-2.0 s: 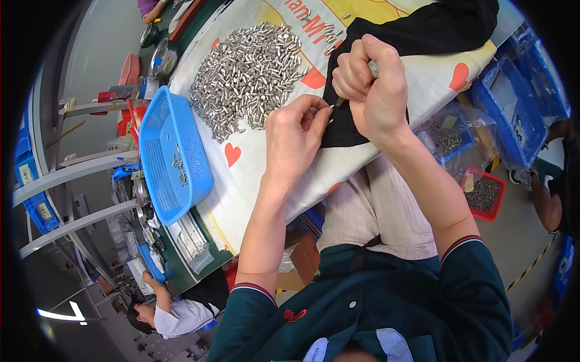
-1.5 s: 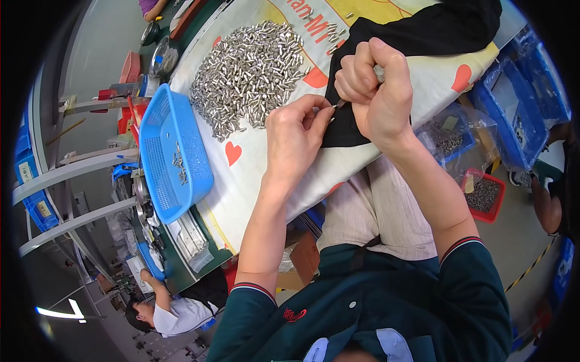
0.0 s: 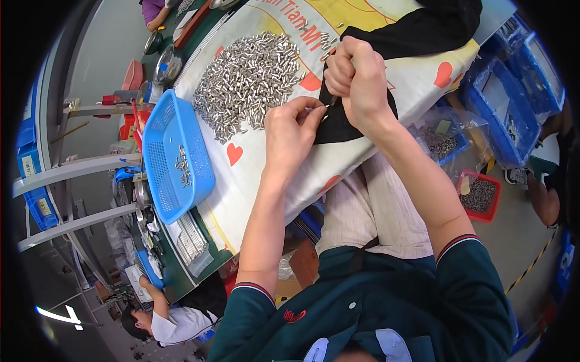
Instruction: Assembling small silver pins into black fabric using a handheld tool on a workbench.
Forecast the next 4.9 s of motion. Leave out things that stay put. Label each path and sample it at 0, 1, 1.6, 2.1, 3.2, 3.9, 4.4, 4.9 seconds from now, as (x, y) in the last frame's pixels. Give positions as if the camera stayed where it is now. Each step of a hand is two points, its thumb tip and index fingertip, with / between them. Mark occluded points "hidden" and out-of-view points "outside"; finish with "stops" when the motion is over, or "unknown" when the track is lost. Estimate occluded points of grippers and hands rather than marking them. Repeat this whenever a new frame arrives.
small silver pin: (324, 118) (311, 95) hidden hidden hidden hidden hidden hidden
left hand: (317, 111)/(314, 110) (304, 95)/(309, 96) (179, 136)/(183, 132) (181, 111)/(179, 107) (306, 36)/(305, 28) (298, 38)/(302, 32) (305, 37)/(307, 32) (320, 126)/(323, 119)

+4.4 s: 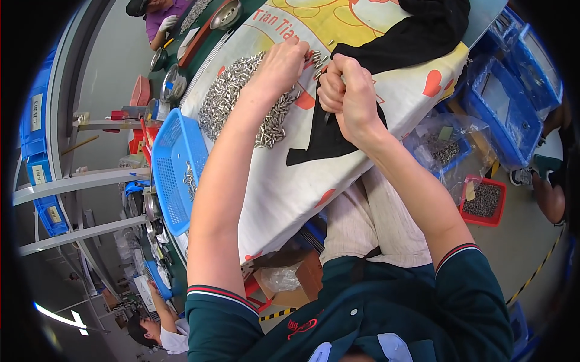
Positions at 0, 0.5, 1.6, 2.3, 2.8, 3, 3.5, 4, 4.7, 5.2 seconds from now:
handheld metal tool with wrapped handle: (335, 98) (335, 99) (335, 106) (316, 112) (342, 98) (343, 97) (337, 103) (337, 104) stops
left hand: (299, 57)/(301, 51) (315, 143)/(317, 135) (312, 137)/(312, 132) (312, 135)/(312, 132) (301, 132)/(301, 125) (315, 126)/(313, 123) (315, 127)/(311, 125) stops
right hand: (335, 61)/(344, 88) (334, 61)/(342, 88) (333, 66)/(345, 100) (296, 85)/(317, 112) (346, 61)/(354, 91) (350, 61)/(356, 90) (337, 64)/(349, 95) (337, 63)/(348, 97) (339, 64)/(346, 99) (334, 64)/(343, 101)

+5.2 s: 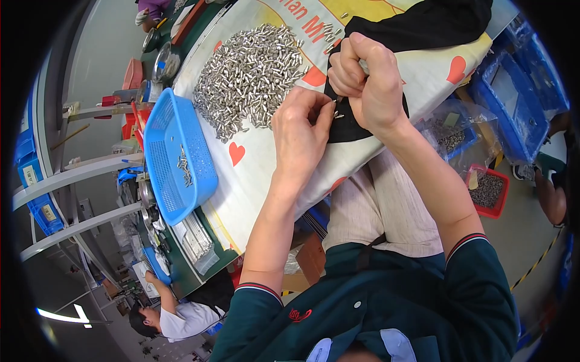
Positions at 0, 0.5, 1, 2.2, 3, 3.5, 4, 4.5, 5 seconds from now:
handheld metal tool with wrapped handle: (352, 82) (357, 79) (354, 81) (364, 75) (364, 77) (362, 92) (363, 94) (354, 93) (382, 86)
left hand: (326, 107)/(321, 106) (327, 105)/(324, 104) (328, 106)/(324, 103) (328, 105)/(326, 97) (329, 120)/(323, 115) stops
right hand: (356, 36)/(363, 78) (363, 36)/(371, 74) (360, 35)/(365, 76) (375, 36)/(379, 67) (372, 35)/(379, 71) (365, 43)/(375, 84) (369, 46)/(374, 86) (341, 50)/(355, 92) (389, 41)/(395, 77)

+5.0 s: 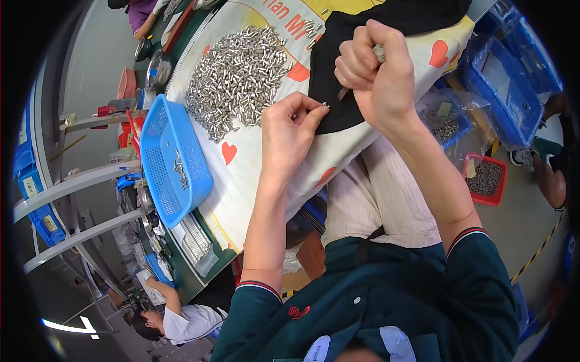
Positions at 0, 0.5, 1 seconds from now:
handheld metal tool with wrapped handle: (361, 73) (343, 77) (339, 78)
right hand: (363, 29)/(373, 64) (341, 33)/(355, 69) (333, 32)/(350, 70)

